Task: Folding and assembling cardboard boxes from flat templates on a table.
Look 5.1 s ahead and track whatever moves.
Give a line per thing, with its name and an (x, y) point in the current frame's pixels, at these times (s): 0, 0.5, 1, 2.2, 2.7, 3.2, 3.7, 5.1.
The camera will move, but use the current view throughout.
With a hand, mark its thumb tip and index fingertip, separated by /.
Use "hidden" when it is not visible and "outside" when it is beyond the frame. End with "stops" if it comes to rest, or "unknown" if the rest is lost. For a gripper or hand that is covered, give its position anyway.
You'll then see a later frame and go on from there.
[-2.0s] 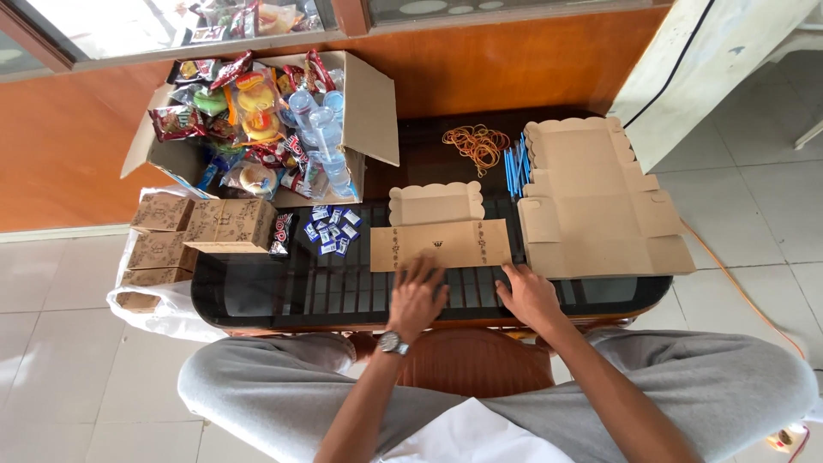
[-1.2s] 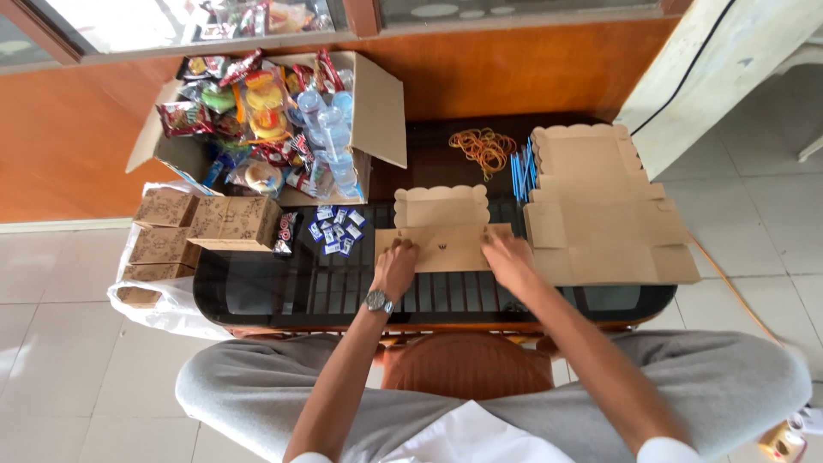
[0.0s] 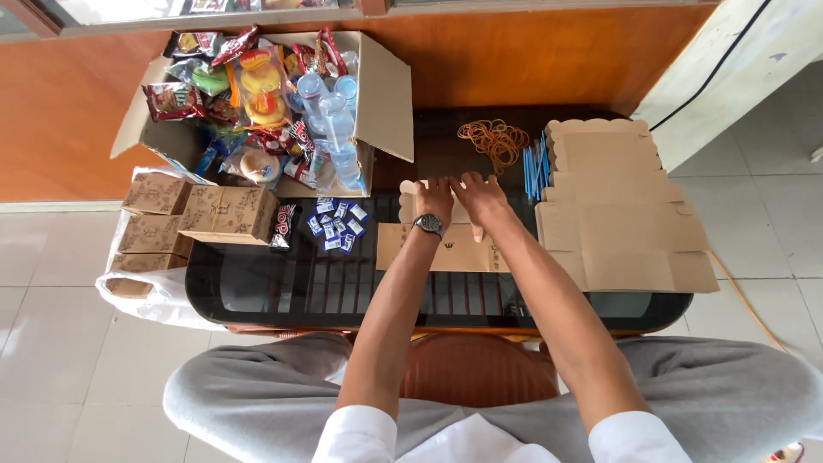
brown cardboard box template: (445, 237) (447, 231) (446, 231) (442, 228) (441, 227) (447, 227) (444, 225) (448, 220)
left hand: (440, 204)/(445, 187) (444, 209)/(450, 193) (438, 209)/(440, 205) (451, 204)/(470, 184) (449, 206)/(458, 187) (403, 205)/(410, 189) (402, 209)/(394, 189) (454, 225)/(438, 206)
right hand: (481, 215)/(448, 182) (481, 236)/(462, 192) (479, 236)/(453, 189) (476, 228)/(481, 192) (479, 222)/(483, 192) (478, 229)/(487, 192) (478, 230)/(489, 195) (457, 184)/(456, 184)

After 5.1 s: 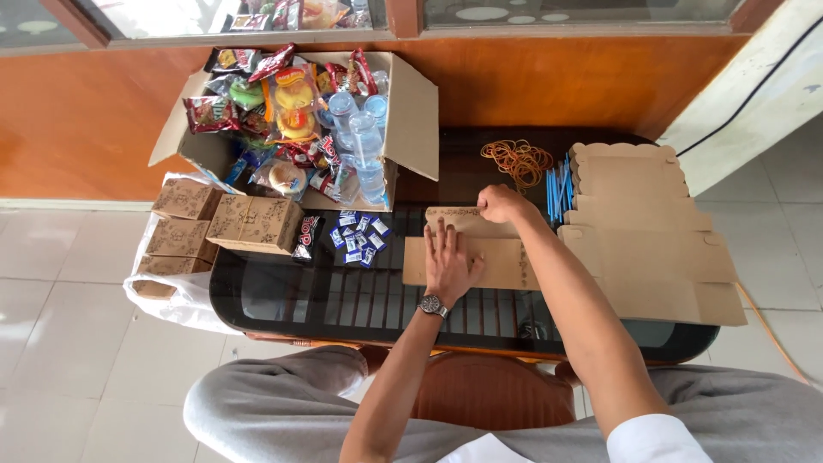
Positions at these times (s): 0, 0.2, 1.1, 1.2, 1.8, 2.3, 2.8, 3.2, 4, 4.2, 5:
brown cardboard box template: (471, 250) (472, 250) (473, 280) (474, 287) (479, 288) stops
left hand: (477, 257)/(462, 236) (477, 257)/(465, 242) (458, 334)/(464, 313) (453, 332)/(463, 313) (465, 322)/(464, 316) (472, 274)/(464, 246) (473, 279)/(465, 246) (473, 275)/(463, 245) (520, 267)/(512, 250) (519, 260)/(507, 241) (440, 265)/(432, 239)
right hand: (480, 212)/(479, 211) (484, 211)/(481, 211) (487, 236)/(491, 240) (489, 254)/(488, 256) (479, 292)/(478, 289) (482, 290)/(483, 291) (451, 271)/(462, 247) (480, 272)/(501, 246) (497, 282)/(511, 246) (495, 284)/(513, 245) (485, 268)/(514, 246)

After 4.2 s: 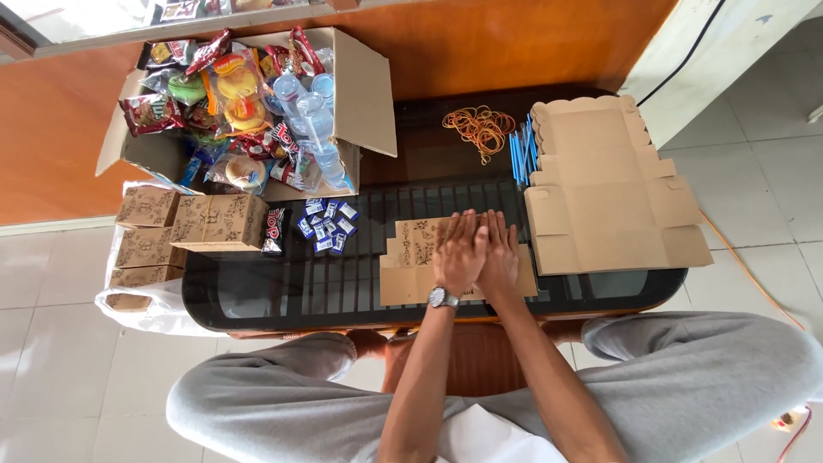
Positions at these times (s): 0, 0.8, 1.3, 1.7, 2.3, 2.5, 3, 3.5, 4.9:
brown cardboard box template: (455, 260) (454, 261) (454, 261) (453, 260) (445, 233) (442, 232) (443, 235) (447, 235) (451, 233)
left hand: (487, 228)/(475, 211) (410, 242)/(400, 218) (412, 244)/(400, 219) (423, 267)/(409, 249) (441, 280)/(446, 276) (440, 288)/(446, 280) (462, 291)/(454, 269) (464, 305)/(454, 277) (436, 228)/(425, 198)
right hand: (469, 255)/(481, 214) (454, 240)/(481, 215) (448, 271)/(447, 228) (452, 237)/(438, 229) (449, 191)/(446, 193) (452, 178)/(447, 175) (454, 227)/(434, 214) (456, 272)/(438, 244) (417, 222)/(425, 197)

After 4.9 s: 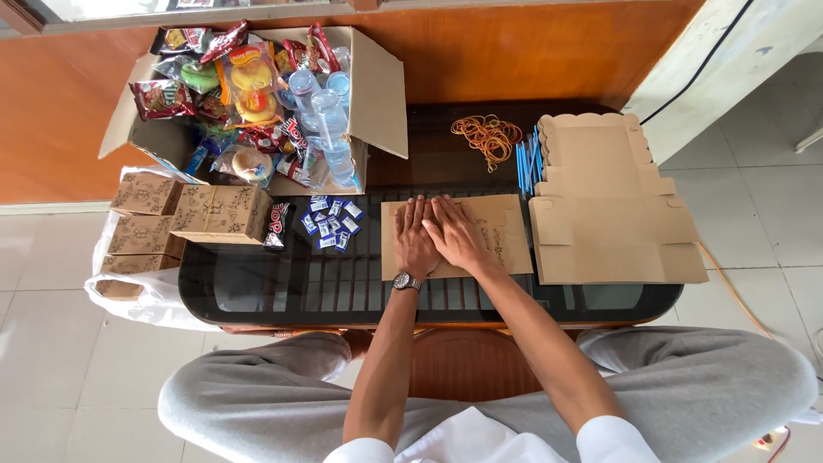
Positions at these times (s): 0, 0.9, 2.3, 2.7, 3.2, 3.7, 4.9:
left hand: (440, 231)/(431, 200) (441, 227)/(428, 201) (407, 220)/(400, 197) (406, 224)/(392, 198) (390, 220)/(382, 201) (449, 276)/(444, 265) (468, 310)/(462, 292)
right hand: (423, 224)/(431, 199) (464, 219)/(491, 195) (464, 219)/(489, 198) (464, 222)/(488, 198) (459, 275)/(450, 248) (480, 218)/(470, 217) (462, 159)/(451, 147)

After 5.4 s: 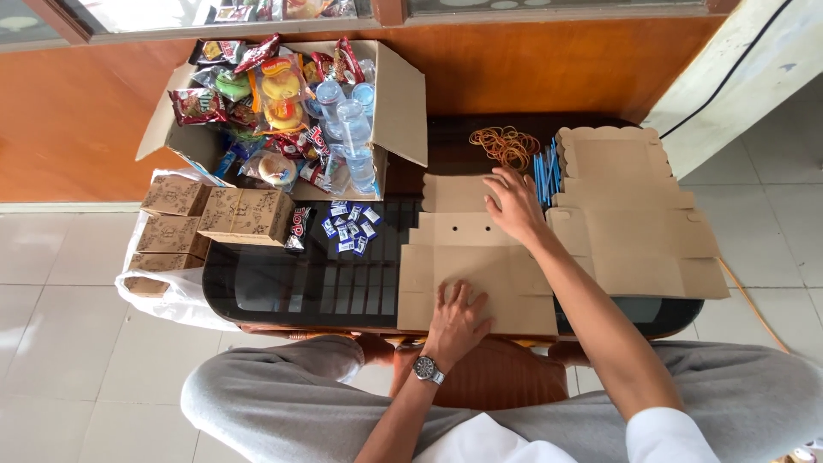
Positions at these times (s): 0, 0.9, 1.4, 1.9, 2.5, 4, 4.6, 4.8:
brown cardboard box template: (476, 257) (463, 244) stops
left hand: (490, 320)/(485, 299) (487, 311)/(505, 292) (493, 311)/(503, 294) (493, 311)/(503, 293) (492, 315)/(491, 296) (493, 314)/(497, 289) stops
right hand: (489, 196)/(484, 179) (520, 298)/(540, 282) (519, 294)/(542, 276) (529, 284)/(537, 277) (506, 288)/(500, 279) (498, 296)/(496, 280) stops

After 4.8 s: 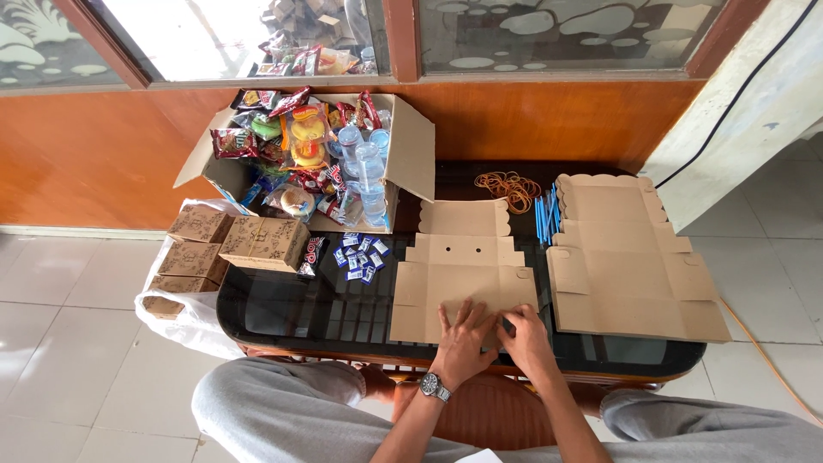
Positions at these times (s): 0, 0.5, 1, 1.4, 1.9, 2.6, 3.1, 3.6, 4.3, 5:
left hand: (493, 349)/(496, 316) (495, 350)/(495, 315) (494, 350)/(492, 316) (496, 348)/(491, 318) (495, 352)/(490, 315) (492, 350)/(493, 316) (491, 348)/(493, 316) (490, 341)/(490, 322) (490, 344)/(490, 319) (492, 343)/(470, 305)
right hand: (498, 326)/(497, 313) (497, 325)/(499, 322) (499, 337)/(505, 341) (504, 346)/(512, 357) (503, 351)/(519, 362) (497, 343)/(499, 324) (499, 325)/(499, 318) (503, 320)/(529, 298) (527, 307)/(526, 290) (500, 313)/(493, 306)

